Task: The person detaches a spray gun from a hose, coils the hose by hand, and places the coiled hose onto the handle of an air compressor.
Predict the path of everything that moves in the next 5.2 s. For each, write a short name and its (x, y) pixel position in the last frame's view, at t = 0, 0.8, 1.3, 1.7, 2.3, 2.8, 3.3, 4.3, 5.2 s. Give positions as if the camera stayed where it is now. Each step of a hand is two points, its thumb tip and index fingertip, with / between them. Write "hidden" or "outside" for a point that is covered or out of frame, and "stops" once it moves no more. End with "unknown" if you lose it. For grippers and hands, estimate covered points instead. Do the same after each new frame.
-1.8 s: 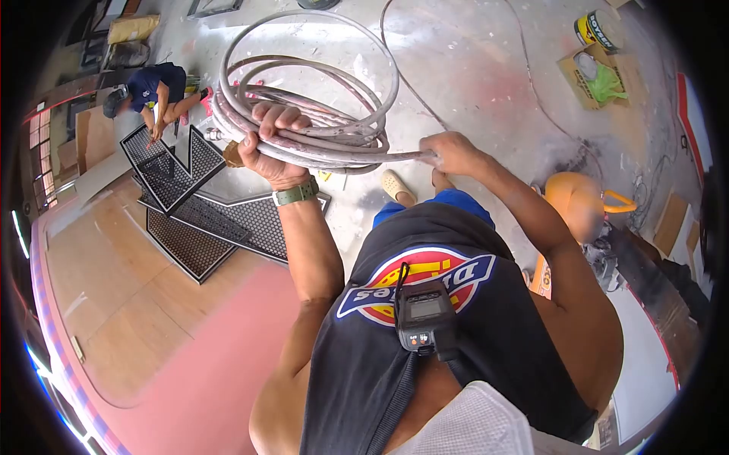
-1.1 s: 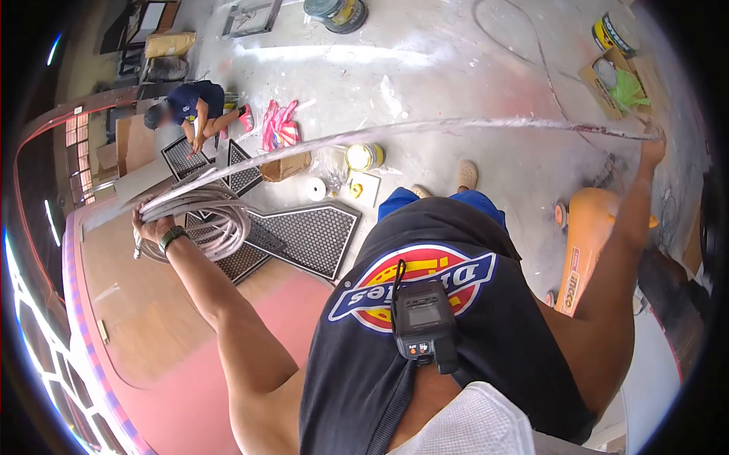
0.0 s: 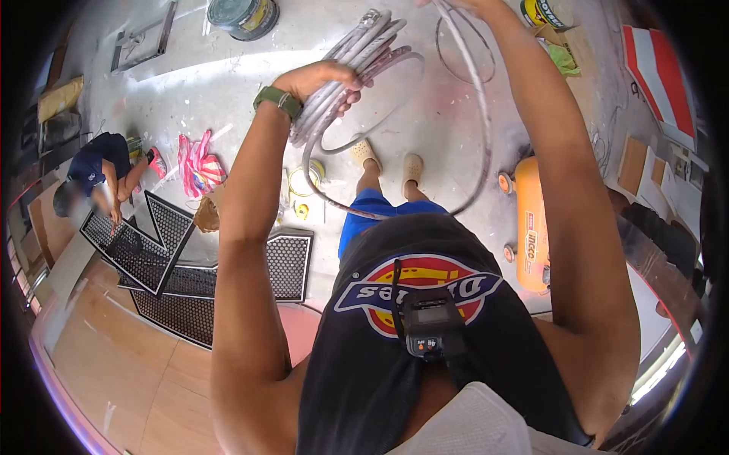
grey paint-stained air hose: (347, 66) (405, 77) (472, 100) (466, 99) (467, 117) (471, 118) (431, 118) (536, 162) (335, 363)
left hand: (355, 80)/(364, 88) (390, 119)/(377, 120) (430, 119)/(433, 108) (417, 114)/(393, 75) (421, 94)/(464, 70) (487, 103)/(513, 91) (505, 168)/(516, 153) (527, 161)/(535, 144) unknown
right hand: outside (478, 7)/outside (478, 133)/(442, 130) (479, 128)/(454, 120) (471, 172)/(448, 150) (500, 155)/(487, 160) (549, 147)/(536, 153) (533, 147)/(552, 129) (571, 173)/(574, 173)

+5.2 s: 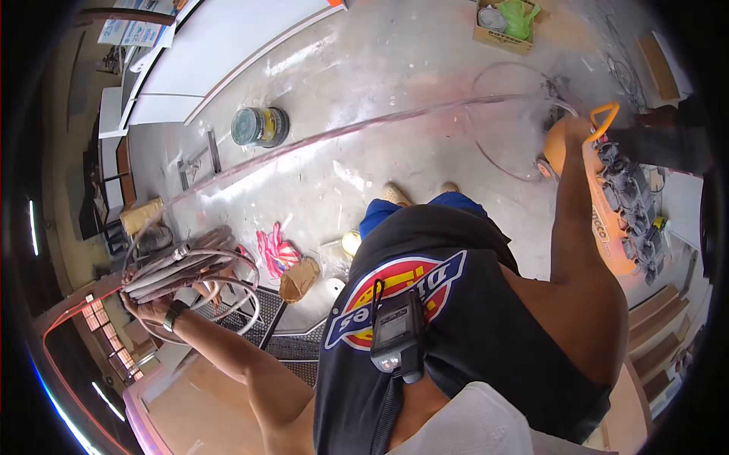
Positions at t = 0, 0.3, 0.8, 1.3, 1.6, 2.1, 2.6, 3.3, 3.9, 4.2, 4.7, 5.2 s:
grey paint-stained air hose: (188, 279) (208, 230) (242, 115) (295, 72) (338, 61) (414, 13) (490, 45) outside outside outside outside outside
left hand: (124, 294)/(126, 276) (158, 229)/(168, 210) (230, 103)/(255, 87) (267, 55)/(279, 49) (292, 50)/(313, 42) (332, 44)/(371, 62) (480, 50)/(481, 47) outside outside outside outside outside
right hand: (564, 115)/(567, 112) (509, 137)/(509, 133) (338, 101)/(349, 103) (326, 112)/(329, 118) (371, 52)/(367, 48) (434, 1)/outside (475, 10)/(475, 27) (475, 2)/(484, 4) (491, 64)/(500, 62) (542, 235)/(550, 232) (578, 223)/(579, 232) outside

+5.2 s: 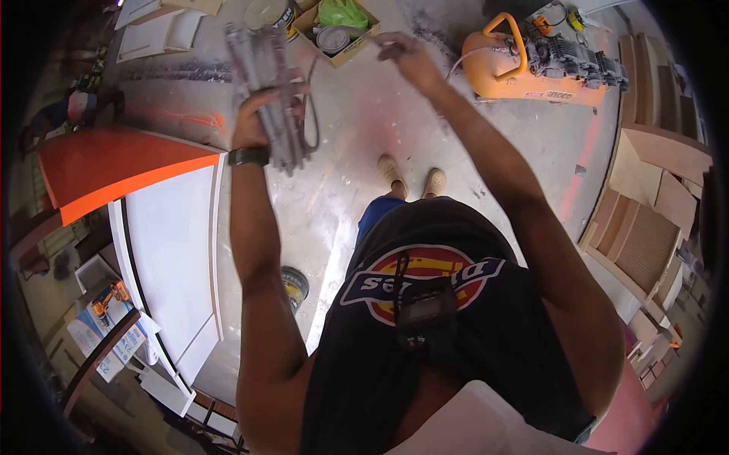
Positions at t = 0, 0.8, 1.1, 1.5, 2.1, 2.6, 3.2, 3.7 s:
grey paint-stained air hose: (271, 97) (440, 83) (481, 63) (519, 35) (511, 35) (507, 42) (507, 47) (514, 48)
left hand: (272, 94)/(296, 75) (430, 38)/(438, 43) (501, 30)/(501, 36) (557, 42)/(551, 44) (544, 28)/(541, 31) (548, 61)/(532, 55) (544, 59)/(514, 47) (541, 63)/(521, 50)
right hand: (389, 52)/(381, 42) (459, 134)/(476, 102) (498, 154)/(507, 141) (541, 201)/(541, 204) (478, 231)/(475, 234) (533, 185)/(530, 191) (503, 210)/(499, 216) (522, 193)/(520, 197)

